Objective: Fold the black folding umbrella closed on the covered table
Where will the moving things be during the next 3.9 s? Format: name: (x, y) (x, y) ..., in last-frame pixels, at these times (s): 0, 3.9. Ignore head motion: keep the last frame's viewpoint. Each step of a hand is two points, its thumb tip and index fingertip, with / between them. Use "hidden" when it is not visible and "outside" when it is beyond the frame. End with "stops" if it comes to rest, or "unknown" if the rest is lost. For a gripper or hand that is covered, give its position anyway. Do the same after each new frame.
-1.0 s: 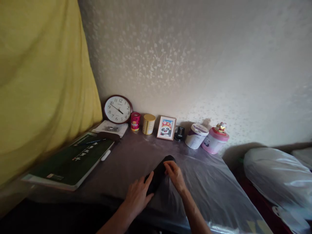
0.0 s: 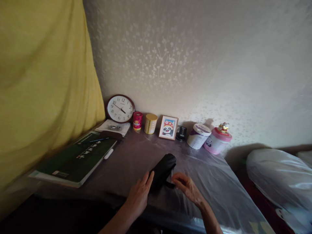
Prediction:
black folding umbrella: (162, 172) (167, 180)
right hand: (174, 179)/(172, 182) (192, 199)/(191, 203)

